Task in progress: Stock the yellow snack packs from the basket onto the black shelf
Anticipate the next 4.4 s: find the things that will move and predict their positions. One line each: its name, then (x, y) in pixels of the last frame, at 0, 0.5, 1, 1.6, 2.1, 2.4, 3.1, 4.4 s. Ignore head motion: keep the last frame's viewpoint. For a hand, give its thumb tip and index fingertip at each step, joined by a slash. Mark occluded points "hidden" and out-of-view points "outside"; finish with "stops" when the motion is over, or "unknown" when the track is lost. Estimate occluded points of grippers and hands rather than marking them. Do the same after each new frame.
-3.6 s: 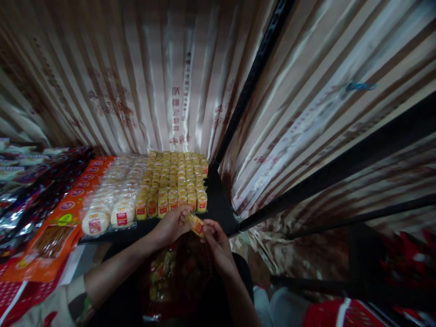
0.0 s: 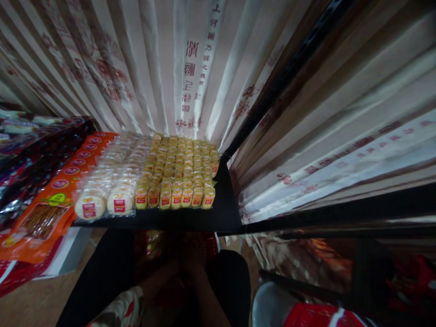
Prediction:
yellow snack pack with red label: hidden hidden (210, 242) (235, 199) (224, 176) (219, 174) stops
right hand: (187, 252)/(182, 239) (187, 241)/(188, 232) (212, 247)/(215, 235) (226, 203)/(236, 190) (220, 177)/(228, 170) (216, 174)/(220, 168) (216, 175)/(214, 172) (220, 177)/(223, 172)

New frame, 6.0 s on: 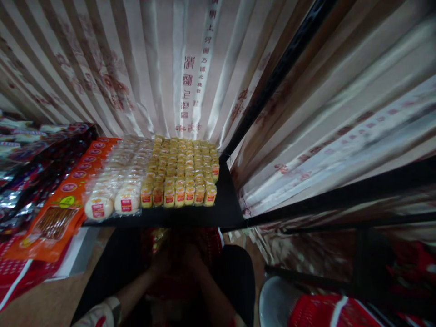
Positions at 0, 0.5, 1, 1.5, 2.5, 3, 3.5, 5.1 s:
yellow snack pack with red label: hidden (182, 247) (199, 239) (225, 215) (216, 175) stops
left hand: (177, 257)/(180, 249) (182, 243)/(180, 242) (194, 243)/(191, 234) (222, 227)/(213, 220) (223, 210)/(228, 208) (215, 219)/(222, 217) (204, 235)/(213, 233) unknown
right hand: (180, 250)/(176, 249) (192, 247)/(187, 244) (211, 238)/(207, 229) (226, 221)/(227, 211) (218, 179)/(219, 173) stops

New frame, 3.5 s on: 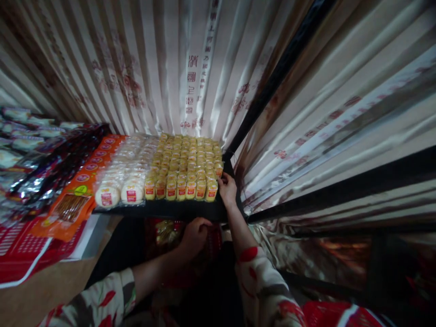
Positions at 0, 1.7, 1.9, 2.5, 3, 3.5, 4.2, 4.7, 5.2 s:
yellow snack pack with red label: hidden hidden hidden (189, 235) (201, 222) (232, 194) (219, 179) stops

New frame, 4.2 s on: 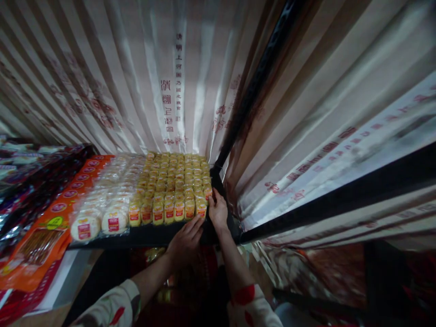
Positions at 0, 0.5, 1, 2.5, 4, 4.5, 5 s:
yellow snack pack with red label: hidden hidden hidden hidden (211, 234) (213, 203) (210, 203)
left hand: (198, 239)/(203, 230) (200, 241)/(203, 230) (198, 239)/(204, 229) (162, 289)/(159, 282) (203, 239)/(207, 230) (196, 234)/(203, 229) (193, 235)/(201, 231)
right hand: (211, 197)/(213, 189) (209, 197)/(206, 191) (212, 198)/(216, 190) (156, 301)/(151, 295) (206, 241)/(212, 227) (209, 208)/(218, 199) (211, 208)/(214, 201)

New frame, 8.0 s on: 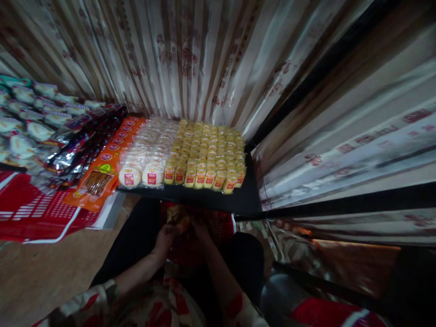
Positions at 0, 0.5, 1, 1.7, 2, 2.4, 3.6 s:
yellow snack pack with red label: (180, 224) (187, 220) (214, 208) (240, 185) (238, 186) (236, 184) (242, 188)
left hand: (179, 229)/(175, 230) (188, 224)/(187, 212) (217, 213)/(220, 201) (227, 205)/(235, 199) (226, 204)/(233, 197) (226, 205)/(230, 201) unknown
right hand: (190, 217)/(185, 217) (196, 230)/(194, 226) (220, 223)/(222, 210) (242, 190)/(249, 186) (244, 189)/(245, 188) (242, 187)/(243, 186) unknown

